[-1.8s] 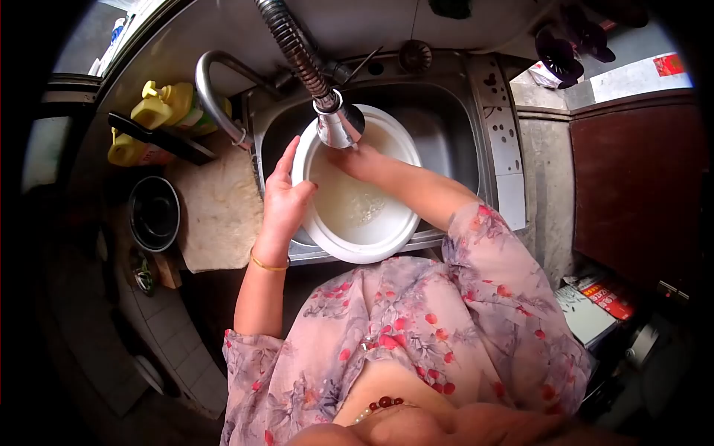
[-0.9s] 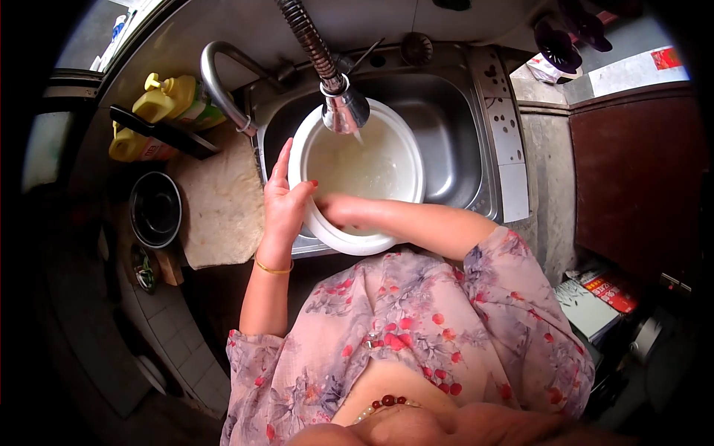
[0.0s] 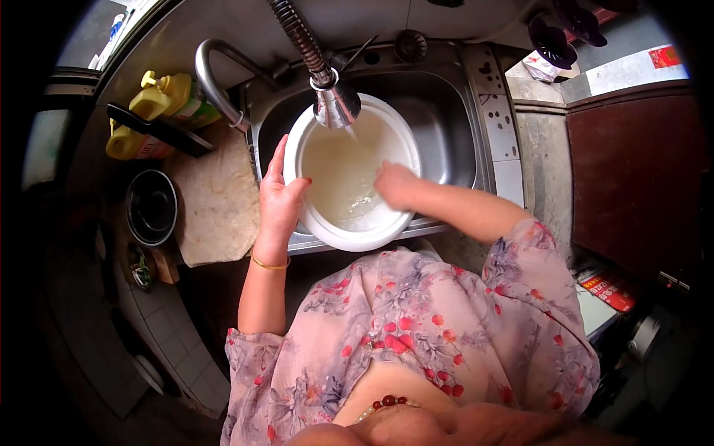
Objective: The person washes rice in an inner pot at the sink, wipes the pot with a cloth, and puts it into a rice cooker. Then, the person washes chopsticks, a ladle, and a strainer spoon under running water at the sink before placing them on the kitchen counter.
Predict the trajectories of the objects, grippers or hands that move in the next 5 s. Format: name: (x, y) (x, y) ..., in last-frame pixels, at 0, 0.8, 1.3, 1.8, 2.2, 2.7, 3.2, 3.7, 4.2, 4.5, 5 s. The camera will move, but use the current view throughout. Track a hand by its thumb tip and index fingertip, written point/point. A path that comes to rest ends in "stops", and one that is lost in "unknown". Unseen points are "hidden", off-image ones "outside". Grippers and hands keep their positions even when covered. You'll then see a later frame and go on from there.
gold inner pot with white lining: (353, 173) (344, 177) (342, 176) (340, 176) (335, 173) (332, 172) (332, 175) (331, 172) (335, 163) (325, 164) (305, 178)
left hand: (307, 181)/(291, 137) (301, 188)/(283, 148) (298, 184)/(276, 152) (298, 188)/(278, 151) (294, 189)/(274, 150) (290, 188)/(271, 151) (287, 187)/(272, 149) (288, 186)/(271, 148) (293, 166)/(274, 134) (298, 154)/(273, 124) (347, 148)/(314, 114)
right hand: (390, 193)/(387, 189) (352, 218)/(348, 213) (343, 238)/(337, 231) (360, 187)/(357, 176) (301, 144)/(295, 133) (362, 195)/(358, 190) (354, 210)/(358, 212) (399, 142)/(402, 139) (391, 135)/(391, 123) (360, 164)/(352, 150) (337, 187)/(330, 169)

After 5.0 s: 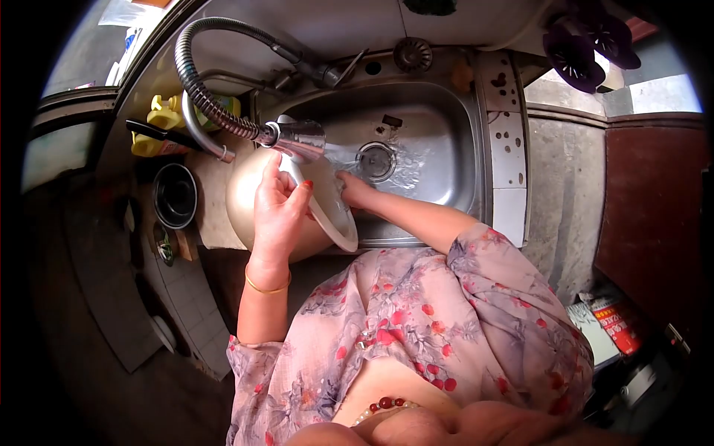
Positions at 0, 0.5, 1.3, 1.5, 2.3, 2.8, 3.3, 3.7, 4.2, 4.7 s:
gold inner pot with white lining: (292, 195) (272, 210) (270, 249) (263, 259) (257, 290) (239, 392) (270, 425) (289, 431) (269, 432) (249, 416)
metal faucet lever: (353, 65) (353, 65) (347, 67) (340, 58) (312, 115) (289, 174) (289, 174) hidden hidden hidden
left hand: (310, 184)/(287, 147) (303, 189)/(275, 156) (207, 261)/(199, 240) (210, 272)/(200, 251) (270, 382)/(270, 384) (257, 426)/(249, 418) (294, 444)/(286, 437) outside/(302, 443) outside/(279, 444) (260, 432)/(259, 427)
right hand: (331, 197)/(330, 177) (315, 210)/(316, 189) (358, 81)/(359, 79) (350, 73)/(350, 71) (304, 231)/(302, 240) (252, 362)/(241, 356) (248, 397)/(240, 394) (233, 316)/(233, 313) (204, 355)/(205, 354) (198, 364)/(194, 364)

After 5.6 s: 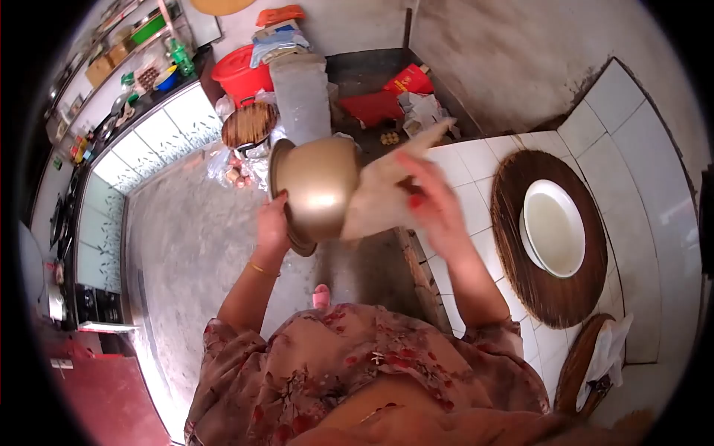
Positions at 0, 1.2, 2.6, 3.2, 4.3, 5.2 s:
gold inner pot with white lining: (316, 193) (204, 254) (168, 242) (154, 251) (131, 210) (129, 220)
beige wiping cloth: (387, 187) (221, 185) (183, 206) (169, 236) (220, 204) (186, 189)
left hand: (283, 193)/(291, 186) (181, 254)/(185, 254) (156, 260)/(159, 261) (144, 266)/(147, 265) (111, 253)/(114, 242) (112, 255)/(114, 242)
right hand: (412, 200)/(404, 160) (199, 222)/(204, 200) (168, 200)/(173, 184) (144, 251)/(133, 226) (165, 188)/(165, 176) (172, 209)/(157, 181)

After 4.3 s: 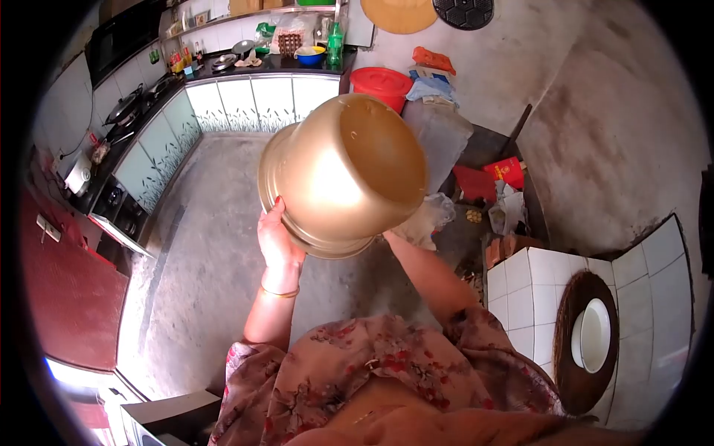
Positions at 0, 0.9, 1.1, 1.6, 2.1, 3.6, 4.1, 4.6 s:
gold inner pot with white lining: (343, 175) (344, 185) (368, 200) (381, 211) (364, 177) (392, 149) (387, 146) (416, 190)
beige wiping cloth: (417, 224) (411, 195) (421, 182) (435, 186) (444, 184) (395, 239) (387, 235) (395, 245)
left hand: (277, 198)/(282, 188) (296, 207)/(298, 192) (319, 224)/(319, 207) (332, 235)/(334, 219) (314, 204)/(319, 188) (331, 202)/(334, 183) (347, 213)/(350, 193) (319, 190)/(332, 178)
right hand: (392, 181)/(386, 168) (403, 208)/(409, 175) (411, 166)/(418, 136) (433, 166)/(430, 147) (434, 214)/(439, 181) (420, 176)/(415, 166) (406, 192)/(401, 183) (451, 184)/(438, 171)

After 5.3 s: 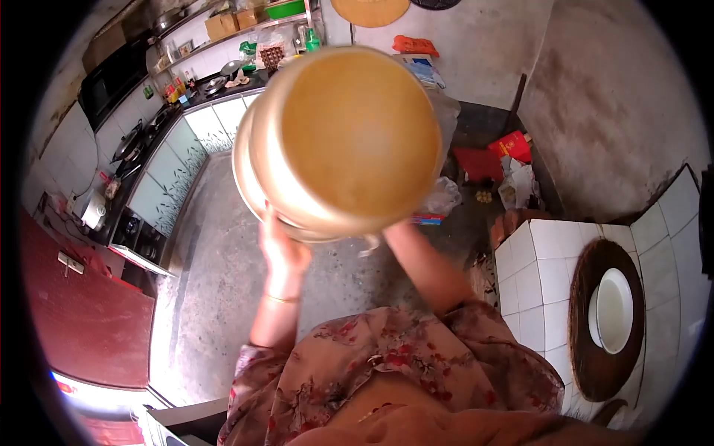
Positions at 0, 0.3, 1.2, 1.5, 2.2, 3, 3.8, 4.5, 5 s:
gold inner pot with white lining: (337, 145) (337, 150) (347, 219) (334, 198) (320, 189) (324, 197) (316, 178) (334, 208) (327, 194)
beige wiping cloth: (370, 244) (375, 240) (421, 150) (406, 126) (393, 187) (356, 191) (336, 189) (336, 217) (444, 167)
left hand: (265, 203)/(275, 185) (269, 196)/(283, 182) (270, 220)/(284, 211) (269, 215)/(280, 205) (272, 211)/(283, 202) (283, 214)/(294, 204) (286, 202)/(294, 199) (305, 221)/(310, 224) (261, 213)/(268, 202)
right hand: (389, 173)/(380, 162) (395, 177)/(388, 167) (439, 144)/(438, 134) (391, 167)/(387, 136) (377, 224)/(370, 186) (364, 211)/(344, 189) (337, 223)/(319, 196) (312, 181)/(304, 162) (400, 125)/(380, 121)

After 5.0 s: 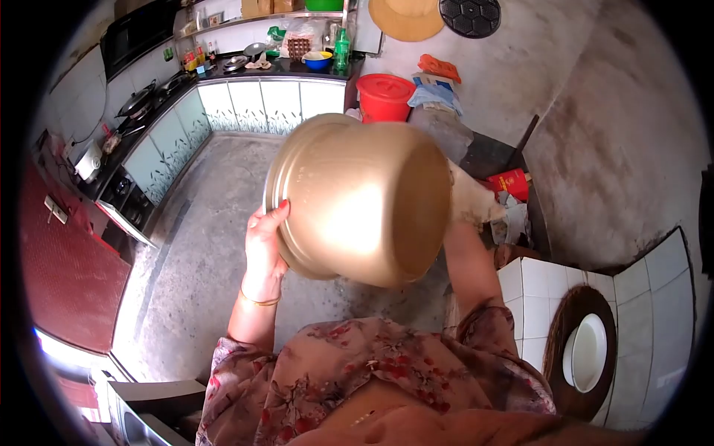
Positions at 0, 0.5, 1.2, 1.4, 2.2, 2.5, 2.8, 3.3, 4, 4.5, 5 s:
gold inner pot with white lining: (357, 201) (352, 136) (365, 155) (363, 165) (279, 157) (269, 178) (265, 192) (305, 200) (329, 198) (320, 171) (338, 188)
beige wiping cloth: (471, 197) (400, 230) (410, 236) (408, 240) (354, 206) (351, 203) (316, 198) (258, 228) (296, 220) (411, 244) (563, 274)
left hand: (284, 206)/(293, 196) (305, 189)/(305, 171) (331, 213)/(329, 211) (326, 237)/(330, 229) (225, 194)/(233, 182) (230, 208)/(239, 192) (226, 207)/(237, 191) (247, 212)/(259, 203) (263, 205)/(277, 199) (264, 195)/(280, 187) (288, 189)/(297, 186)
right hand: (438, 148)/(420, 140) (409, 193)/(394, 184) (391, 209)/(375, 200) (419, 192)/(401, 181) (366, 201)/(356, 178) (367, 190)/(373, 159) (333, 196)/(343, 148) (234, 238)/(219, 203) (276, 214)/(260, 171) (413, 248)/(408, 218) (558, 274)/(570, 261)

